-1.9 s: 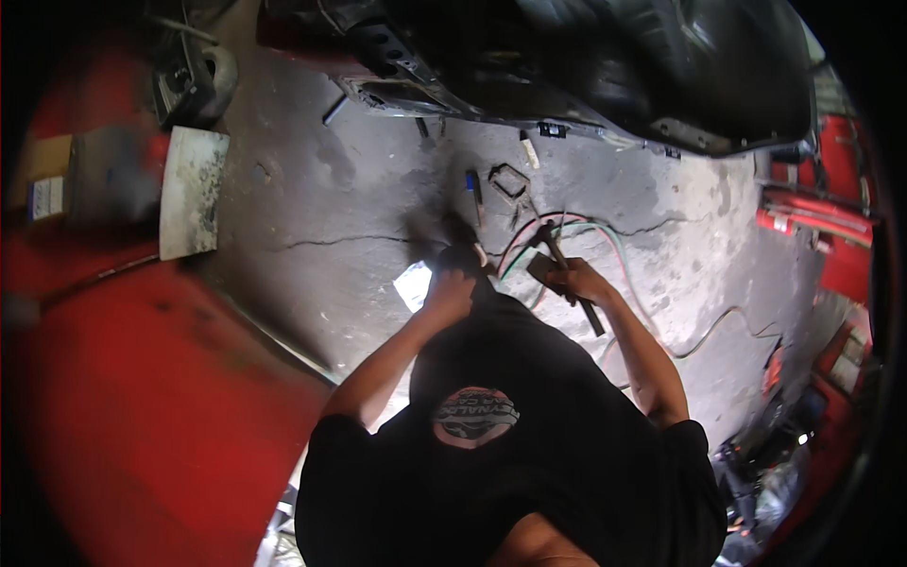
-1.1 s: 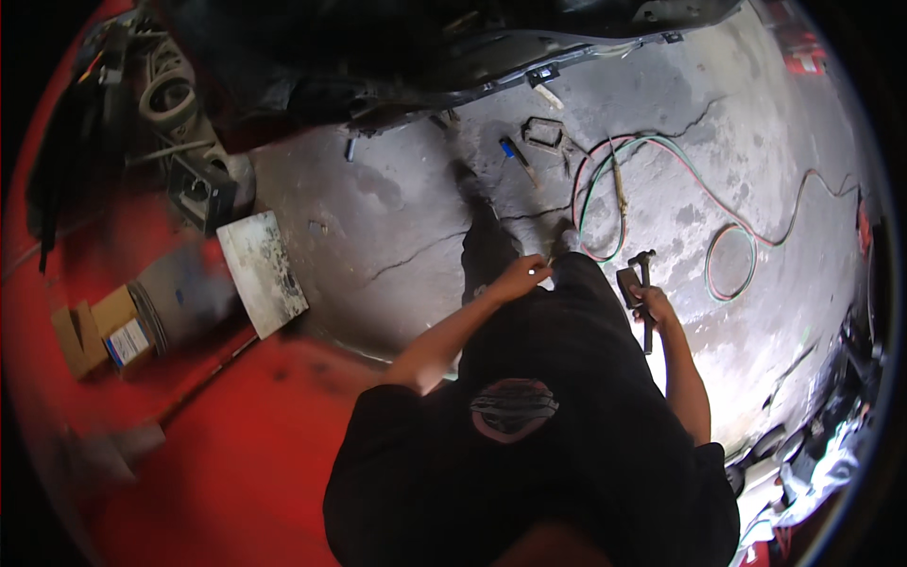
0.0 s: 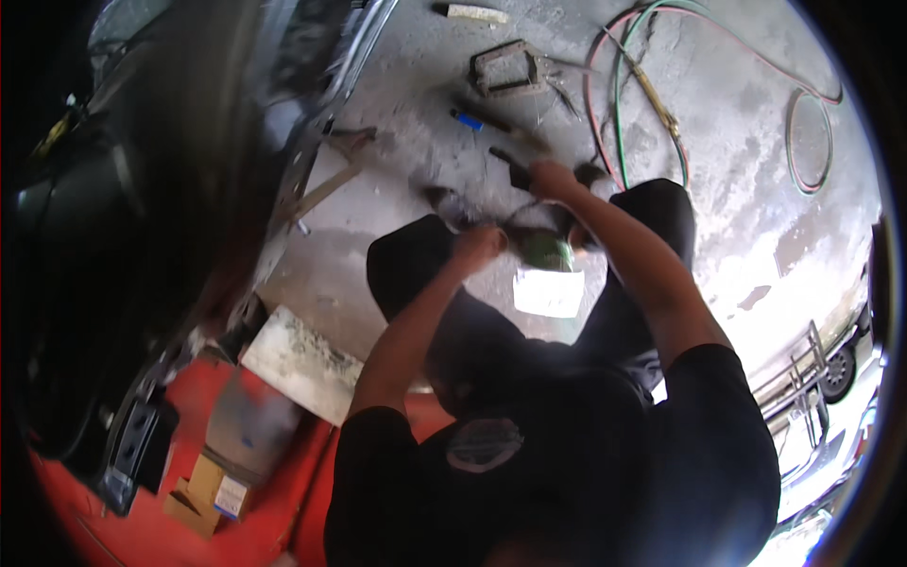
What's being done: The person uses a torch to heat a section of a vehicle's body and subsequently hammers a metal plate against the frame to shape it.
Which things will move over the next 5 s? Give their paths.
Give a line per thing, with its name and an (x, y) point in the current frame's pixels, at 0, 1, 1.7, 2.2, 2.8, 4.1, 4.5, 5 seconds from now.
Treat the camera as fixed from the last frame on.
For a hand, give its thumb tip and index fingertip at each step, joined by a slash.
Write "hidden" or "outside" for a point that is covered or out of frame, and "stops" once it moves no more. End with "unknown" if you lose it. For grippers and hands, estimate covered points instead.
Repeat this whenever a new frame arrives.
hammer: (516, 164) hidden hidden hidden hidden (533, 148) stops
dark metal block: (522, 179) hidden hidden hidden hidden hidden (509, 161) (509, 161)
brass gas torch with hoses: (653, 96) (653, 96) (729, 109) (446, 436) (393, 306) (500, 328) (495, 330) (485, 324)
blue lighter: (468, 120) hidden (525, 193) (457, 367) (392, 379) (457, 262) (351, 351) (342, 362)
left hand: (498, 242)/(497, 241) (484, 119)/(472, 113) (541, 187)/(541, 182) (476, 371)/(451, 354) (402, 365)/(404, 323) (477, 242)/(466, 213) (315, 300)/(306, 268) (309, 304)/(328, 290)
right hand: (532, 189)/(533, 182) (715, 115)/(725, 95) (731, 105)/(738, 106) (550, 322)/(563, 342) (477, 325)/(454, 300) (564, 322)/(571, 285) (577, 338)/(569, 282) (572, 333)/(556, 291)

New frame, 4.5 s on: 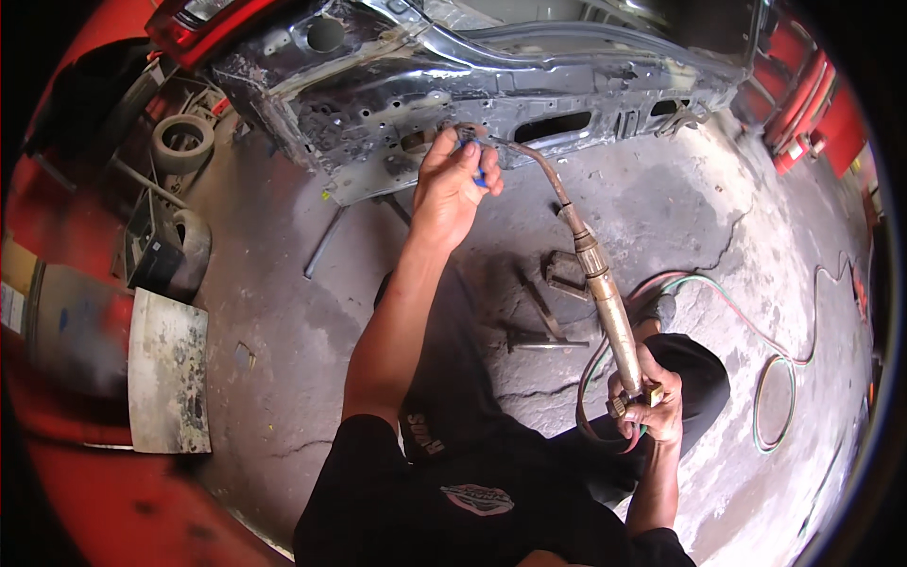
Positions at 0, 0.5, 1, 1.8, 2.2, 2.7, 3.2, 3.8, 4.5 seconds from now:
brass gas torch with hoses: (601, 286) (588, 287) (596, 293) (611, 303) (665, 293) (664, 298) (695, 303) (706, 231) (632, 166)
blue lighter: (478, 172) (470, 160) (491, 172) (528, 206) (520, 282) (496, 321) stops
thin metal filler rod: hidden hidden hidden hidden hidden hidden (613, 271) (486, 109) (417, 79)
left hand: (468, 142)/(486, 127) (456, 141)/(475, 155) (480, 148)/(496, 177) (521, 183)/(539, 197) (524, 286)/(514, 279) (587, 288)/(581, 286) (598, 278)/(602, 272) (454, 186)/(462, 175) (406, 148)/(408, 139)
right hand: (625, 413)/(634, 337) (616, 413)/(622, 339) (618, 416)/(629, 348) (624, 405)/(632, 346) (655, 343)/(668, 322) (649, 335)/(664, 327) (660, 350)/(685, 334) (640, 349)/(693, 294) (617, 330)/(614, 278)

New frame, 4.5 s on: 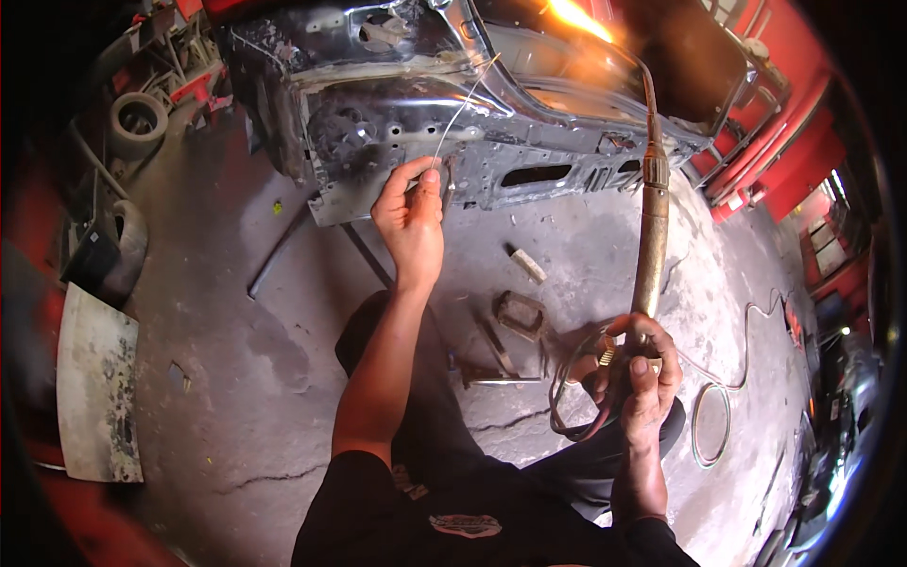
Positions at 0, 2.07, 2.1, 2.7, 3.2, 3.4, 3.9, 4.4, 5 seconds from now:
brass gas torch with hoses: (652, 227) (672, 299) (671, 300) (636, 292) (587, 245) (573, 225) (565, 209) stops
wooden wire brush: (493, 342) (515, 289) (515, 288) (487, 244) (446, 155) (439, 151) (443, 154) (450, 145) (460, 143)
left hand: (435, 173)/(438, 164) (509, 334)/(496, 312) (507, 336)/(493, 312) (475, 307)/(473, 282) (462, 232)/(458, 213) (459, 220)/(460, 201) (463, 225)/(457, 204) (470, 211)/(466, 194) (482, 208)/(475, 187)
right hand: (643, 357)/(627, 316) (645, 411)/(662, 359) (644, 415)/(661, 361) (612, 405)/(632, 358) (587, 359)/(595, 308) (581, 338)/(585, 286) (577, 321)/(581, 268) stops

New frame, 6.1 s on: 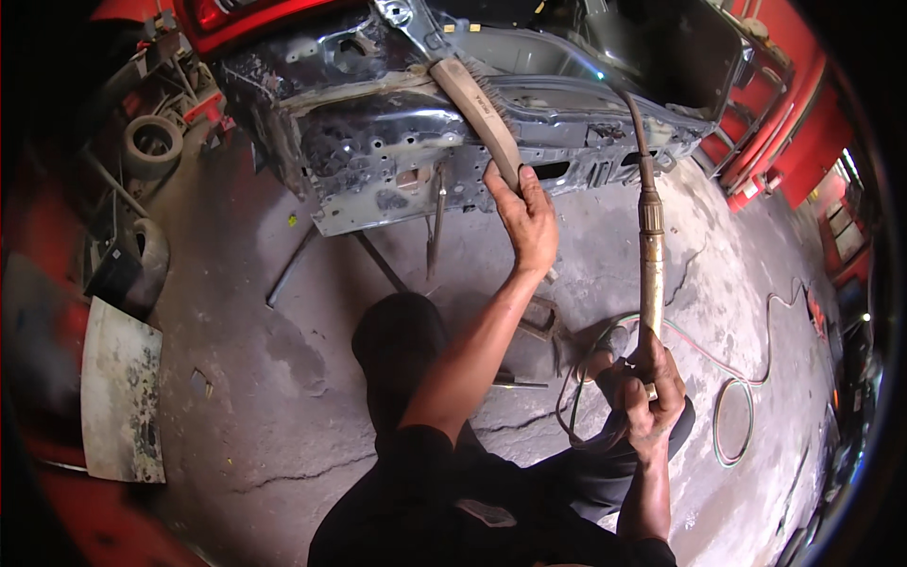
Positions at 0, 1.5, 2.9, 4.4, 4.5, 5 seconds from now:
brass gas torch with hoses: (652, 262) (667, 282) (674, 331) (656, 323) (661, 331) (673, 322)
wooden wire brush: (480, 118) (510, 169) (462, 290) (503, 287) stops
left hand: (526, 168)/(510, 152) (526, 220)/(514, 207) (450, 309)/(440, 300) (387, 274)/(378, 269) (411, 299)/(406, 301) (473, 336)/(472, 333)
right hand: (629, 376)/(649, 325) (642, 386)/(661, 337) (665, 379)/(675, 359) (652, 353)/(655, 361) (656, 358)/(664, 363) (667, 369)/(668, 354)

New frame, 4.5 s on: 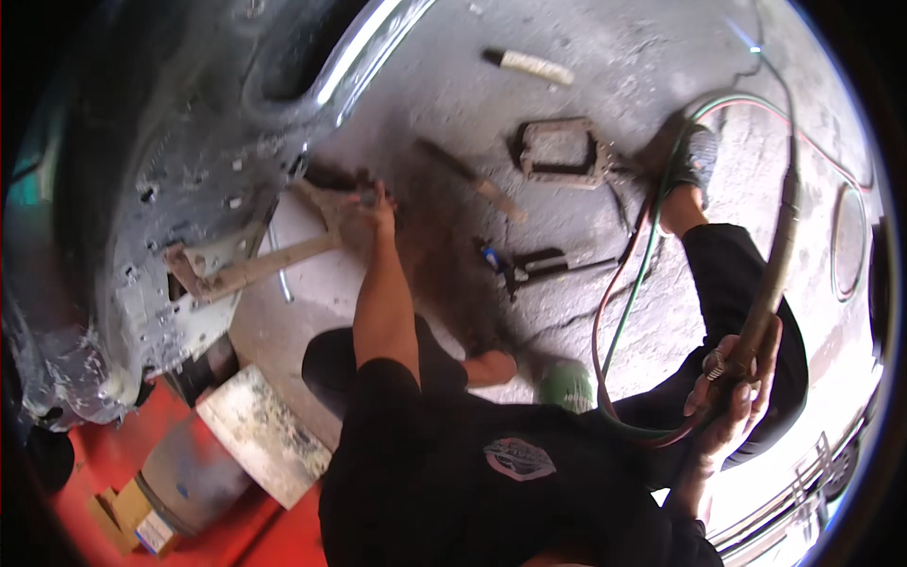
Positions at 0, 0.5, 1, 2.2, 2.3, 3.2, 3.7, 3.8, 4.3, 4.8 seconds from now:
brass gas torch with hoses: (778, 258) (807, 306) hidden hidden hidden hidden hidden hidden hidden hidden
thin metal filler rod: hidden hidden (431, 394) (73, 447) (75, 452) (62, 437) hidden hidden hidden (60, 438)
left hand: (379, 183)/(377, 186) (456, 249)/(455, 237) (458, 445)/(459, 413) (131, 452)/(114, 434) (131, 455)/(113, 437) (120, 439)/(102, 424) unknown
right hand: (753, 377)/(772, 315) (755, 431)/(779, 340) unknown

